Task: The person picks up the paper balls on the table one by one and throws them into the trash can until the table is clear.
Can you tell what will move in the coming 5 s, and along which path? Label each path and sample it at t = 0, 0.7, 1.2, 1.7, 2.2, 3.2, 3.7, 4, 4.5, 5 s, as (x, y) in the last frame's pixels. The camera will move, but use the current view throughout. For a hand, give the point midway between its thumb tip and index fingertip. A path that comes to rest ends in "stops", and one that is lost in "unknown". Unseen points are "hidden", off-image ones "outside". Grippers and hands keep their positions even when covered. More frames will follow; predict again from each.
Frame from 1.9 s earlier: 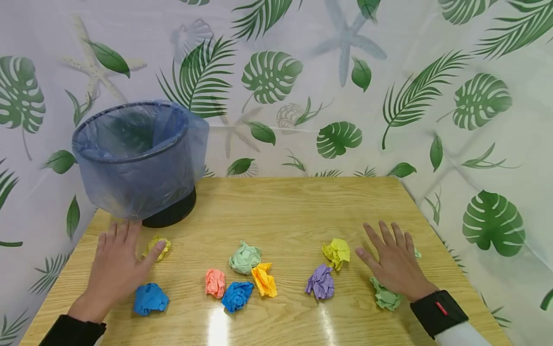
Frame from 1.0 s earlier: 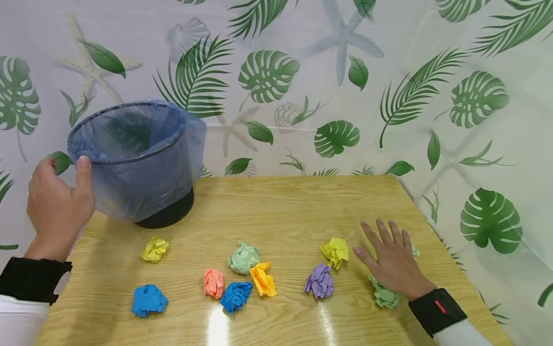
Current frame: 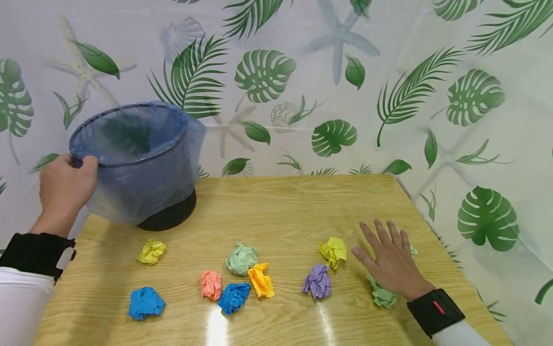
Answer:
black trash can with blue liner: (140, 166) (182, 167) (213, 167) (240, 165) (260, 164) stops
left hand: (110, 164) (154, 158) (185, 153) (215, 149) (234, 148) (219, 169) (216, 197) (214, 208) (210, 220) (211, 220)

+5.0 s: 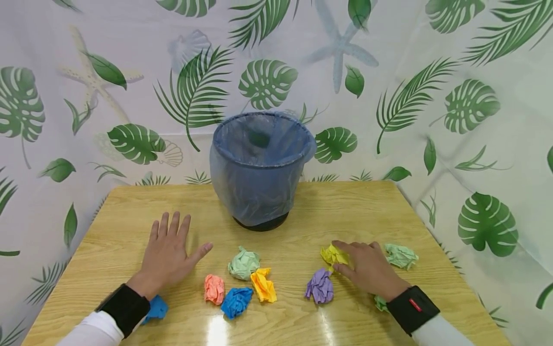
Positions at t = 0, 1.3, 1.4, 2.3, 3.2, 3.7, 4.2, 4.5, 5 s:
yellow paper ball: (334, 257) (333, 194) (330, 184) (286, 129) hidden hidden hidden hidden hidden
right hand: (337, 248) (337, 195) (335, 185) (294, 133) (307, 143) (328, 164) (340, 202) (354, 216) (379, 236)

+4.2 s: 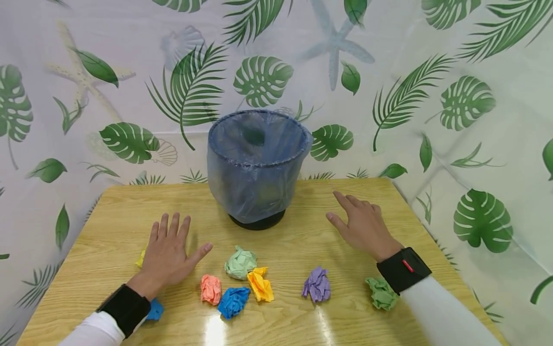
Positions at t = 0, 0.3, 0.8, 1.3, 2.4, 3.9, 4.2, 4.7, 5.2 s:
light green paper ball: hidden hidden (386, 247) (386, 252) (350, 187) (274, 132) (266, 155) hidden hidden
right hand: (336, 201) (351, 215) (376, 234) (388, 248) (354, 190) (285, 136) (280, 138) (299, 154) (317, 197)

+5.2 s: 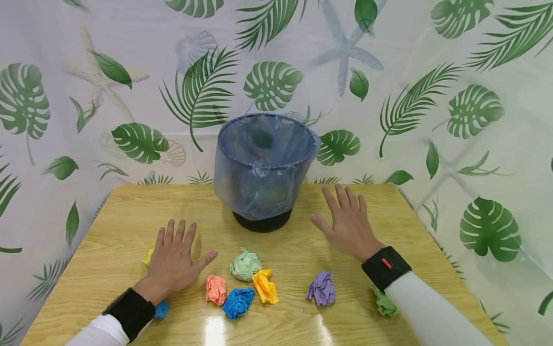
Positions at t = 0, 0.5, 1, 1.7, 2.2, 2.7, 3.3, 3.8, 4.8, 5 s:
small yellow paper ball: (149, 257) (149, 257) (149, 257) (149, 257) (163, 255) (181, 226) (207, 174) (227, 149) (258, 143) hidden
right hand: (324, 200) (337, 226) (343, 231) unknown

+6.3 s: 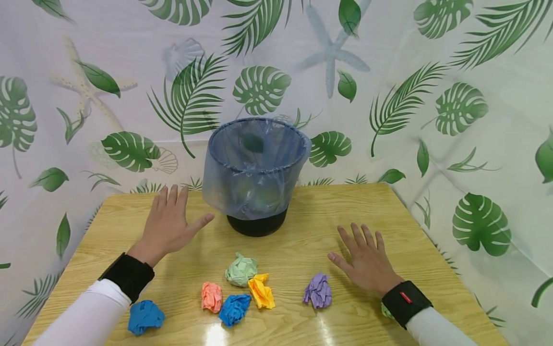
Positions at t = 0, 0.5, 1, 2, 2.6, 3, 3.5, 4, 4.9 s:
purple paper ball: (317, 291) (317, 291) (317, 291) (317, 291) (317, 293) (315, 260) (318, 197) (312, 151) (272, 145)

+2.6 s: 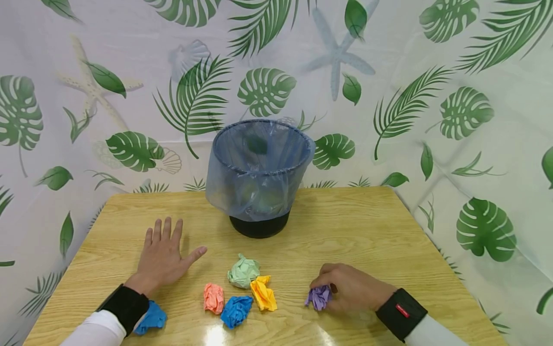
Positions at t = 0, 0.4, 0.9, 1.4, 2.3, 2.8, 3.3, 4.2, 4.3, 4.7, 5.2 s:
purple paper ball: (319, 296) (318, 263) (321, 199) (317, 153) (276, 146) hidden hidden hidden hidden hidden hidden
right hand: (321, 287) (321, 257) (326, 200) (322, 158) (282, 148) (291, 148) (316, 166) (342, 228) (344, 234) (352, 255) (363, 275)

